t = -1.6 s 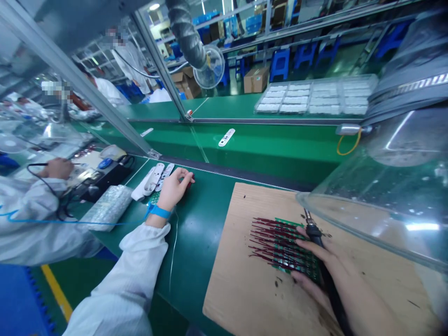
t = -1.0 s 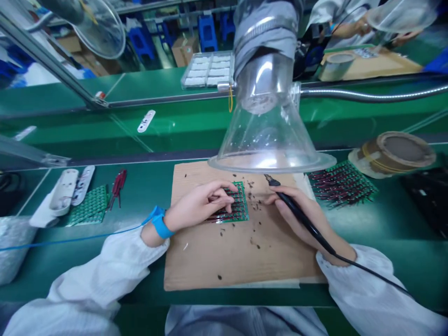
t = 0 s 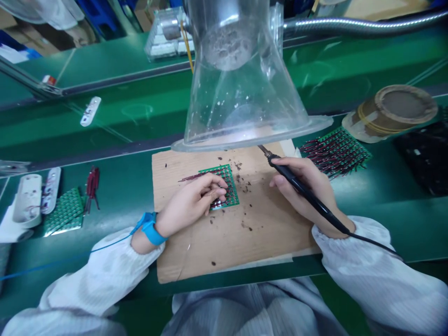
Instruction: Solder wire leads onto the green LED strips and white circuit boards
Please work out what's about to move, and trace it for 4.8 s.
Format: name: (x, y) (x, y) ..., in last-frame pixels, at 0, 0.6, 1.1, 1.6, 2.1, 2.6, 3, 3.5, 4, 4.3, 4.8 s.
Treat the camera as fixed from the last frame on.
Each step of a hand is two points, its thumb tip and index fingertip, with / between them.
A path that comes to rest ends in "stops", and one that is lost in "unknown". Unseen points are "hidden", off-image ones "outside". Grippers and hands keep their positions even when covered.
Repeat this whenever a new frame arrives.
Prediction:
black soldering iron: (302, 189) (307, 188) (303, 187) (315, 195) (307, 206) (303, 208) (301, 209) (300, 210) (300, 209) (301, 209) (317, 199)
left hand: (222, 190)/(226, 189) (223, 189)/(225, 194) (226, 192)/(226, 198) (227, 196)/(224, 207) (228, 205)/(223, 210) (229, 203)/(223, 210) (228, 202)/(221, 210) (228, 202)/(220, 210) (227, 203)/(221, 209) (227, 203)/(219, 211) (227, 203)/(223, 208)
right hand: (274, 178)/(272, 163) (275, 178)/(271, 165) (276, 181)/(280, 160) (301, 191)/(295, 186) (290, 204)/(283, 200) (286, 204)/(279, 203) (282, 205)/(274, 204) (279, 207)/(274, 206) (277, 206)/(273, 203) (280, 206)/(276, 203) unknown

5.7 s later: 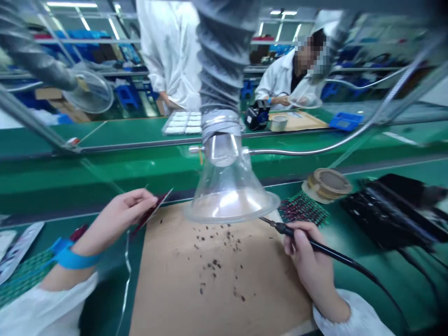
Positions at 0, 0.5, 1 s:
black soldering iron: (306, 240) (413, 254) outside
green LED strip panel with red and black leads: (153, 211) (195, 236) (264, 278)
right hand: (295, 228)/(289, 229) (402, 233)/(390, 220) outside

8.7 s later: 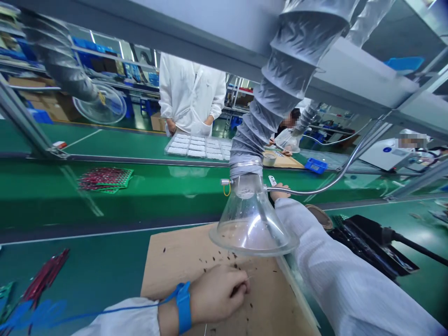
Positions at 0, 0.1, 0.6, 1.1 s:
white oval circuit board: (272, 183) (272, 183) (263, 210) (243, 268)
left hand: (238, 290)/(247, 297) (239, 290)/(247, 296) (239, 287)/(247, 295) (237, 266)/(240, 276)
right hand: (272, 184)/(277, 184) (271, 184)/(277, 183) (263, 190)/(263, 190) (236, 231)/(230, 227)

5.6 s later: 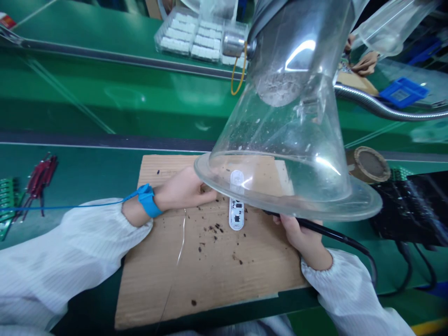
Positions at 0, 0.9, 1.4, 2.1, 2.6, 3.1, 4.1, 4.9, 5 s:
black soldering iron: (301, 221) (309, 217) (308, 216) (308, 215) stops
right hand: (276, 211)/(273, 212) (292, 203)/(290, 211) (296, 202)/(292, 208) (298, 201)/(294, 205) (297, 202)/(295, 208) (298, 200)/(296, 206) (299, 200)/(298, 207) (301, 199)/(298, 207) (303, 199)/(299, 207)

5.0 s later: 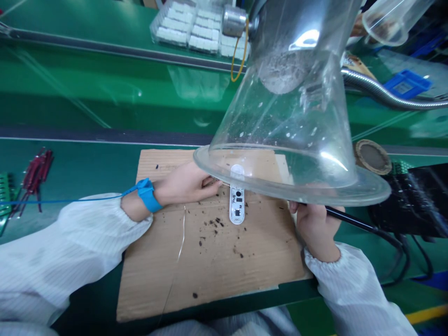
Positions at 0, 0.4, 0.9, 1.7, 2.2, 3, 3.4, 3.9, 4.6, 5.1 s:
left hand: (220, 183)/(214, 186) (222, 184)/(214, 185) (222, 184)/(214, 186) (221, 179)/(226, 178) (220, 181)/(226, 180) (222, 182)/(220, 183) (226, 196)/(226, 198) (230, 204)/(232, 206) stops
right hand: (305, 192)/(300, 200) (306, 193)/(300, 201) (308, 193)/(301, 201) (315, 192)/(307, 200) (301, 198)/(295, 200) (298, 197)/(292, 199) (301, 197)/(294, 200) (299, 196)/(296, 200) (292, 196)/(289, 204) (294, 194)/(290, 209)

